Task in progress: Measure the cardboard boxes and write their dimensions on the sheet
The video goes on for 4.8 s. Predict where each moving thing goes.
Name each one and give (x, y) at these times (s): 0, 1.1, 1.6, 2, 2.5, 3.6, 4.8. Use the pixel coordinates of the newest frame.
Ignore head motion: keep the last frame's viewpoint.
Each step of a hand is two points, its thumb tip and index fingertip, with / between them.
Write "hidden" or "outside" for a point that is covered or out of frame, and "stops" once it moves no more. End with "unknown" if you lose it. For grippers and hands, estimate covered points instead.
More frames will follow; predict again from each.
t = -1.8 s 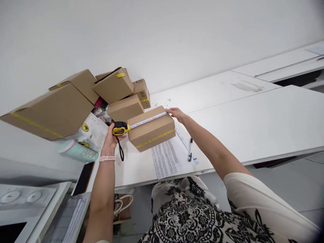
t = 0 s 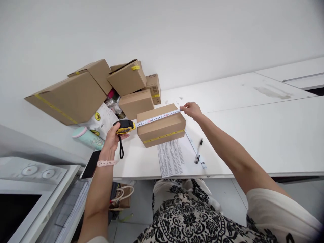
yellow and black tape measure: (126, 126) (174, 150) (177, 151) (154, 158) (134, 144) (156, 140) (179, 141)
cardboard box with yellow tape: (161, 126) (161, 126) (161, 126) (161, 126) (160, 123) (161, 117) (161, 118)
left hand: (120, 122)/(123, 125) (173, 145)/(180, 147) (178, 147)/(182, 148) (159, 165)/(158, 150) (137, 149)/(137, 139) (157, 138)/(161, 134) (182, 135)/(186, 140)
right hand: (179, 106)/(183, 109) (160, 107)/(160, 108) (161, 107)/(160, 109) (183, 96)/(179, 98) (184, 123)/(180, 116) (177, 106)/(174, 93) (163, 98)/(163, 103)

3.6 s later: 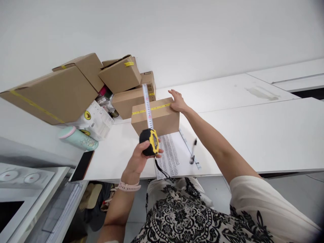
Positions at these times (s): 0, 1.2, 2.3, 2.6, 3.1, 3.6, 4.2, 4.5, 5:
yellow and black tape measure: (149, 142) (172, 144) (153, 136) (136, 109) (144, 110) (142, 111) stops
black and clear pen: (193, 151) (193, 151) (193, 151) (193, 151) (190, 151) (185, 159) (180, 155) stops
left hand: (150, 140)/(155, 136) (175, 138)/(179, 143) (162, 147)/(155, 128) (144, 120)/(134, 104) (149, 120)/(144, 106) (179, 174)/(178, 169) stops
right hand: (172, 106)/(168, 92) (157, 97)/(158, 102) (190, 70)/(191, 63) (192, 136)/(197, 138) (198, 142)/(194, 141) (189, 156)/(188, 160) (180, 162)/(183, 162) (180, 162)/(186, 165) (180, 162)/(186, 165)

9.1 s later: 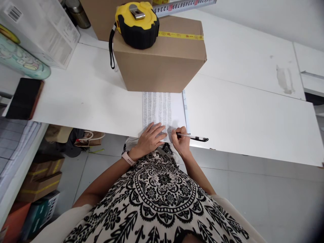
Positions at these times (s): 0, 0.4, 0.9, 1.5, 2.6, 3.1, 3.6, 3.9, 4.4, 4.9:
yellow and black tape measure: (137, 25) (137, 25) (137, 25) (137, 25) (137, 25) (137, 25) (137, 25) (137, 25) (135, 17) (115, 83)
left hand: (165, 141)/(166, 134) (165, 141)/(166, 135) (165, 141)/(166, 134) (165, 141)/(166, 134) (165, 141)/(166, 134) (164, 141)/(166, 135) (164, 141)/(166, 135) (159, 122)/(158, 111) (151, 40)/outside (107, 94)/(108, 63)
right hand: (172, 130)/(177, 135) (173, 131)/(178, 136) (173, 130)/(177, 135) (174, 130)/(178, 135) (174, 130)/(178, 134) (174, 130)/(178, 135) (182, 122)/(179, 119) (185, 122)/(178, 111) (182, 120)/(177, 114) (193, 107)/(197, 95)

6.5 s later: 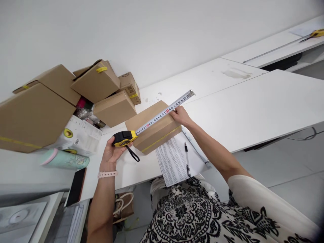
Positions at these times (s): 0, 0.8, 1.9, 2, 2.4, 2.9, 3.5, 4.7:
yellow and black tape measure: (125, 138) (120, 136) (120, 128) (120, 128) (120, 128) (120, 128) (118, 130) (177, 151)
cardboard box with yellow tape: (149, 124) (159, 123) stops
left hand: (115, 135)/(121, 133) (114, 130)/(118, 130) (116, 121)/(121, 123) (117, 121)/(121, 123) (117, 122)/(121, 124) (117, 122)/(121, 124) (115, 125)/(118, 125) (174, 147)/(180, 142)

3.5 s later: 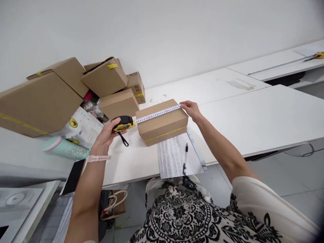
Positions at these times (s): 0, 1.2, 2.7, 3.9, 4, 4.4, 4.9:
yellow and black tape measure: (123, 124) (178, 149) (127, 133) (167, 150) (172, 151) (172, 148) (177, 149)
cardboard box with yellow tape: (161, 123) (161, 123) (162, 115) stops
left hand: (121, 119)/(124, 119) (176, 144)/(182, 141) (127, 140)/(126, 120) (166, 146)/(173, 141) (172, 148)/(179, 146) (173, 141)/(179, 143) (177, 144)/(184, 144)
right hand: (181, 104)/(180, 103) (159, 105)/(158, 106) (186, 110)/(182, 103) (182, 96)/(179, 91) (177, 93)/(173, 92) (166, 97)/(166, 99) (165, 100)/(166, 101)

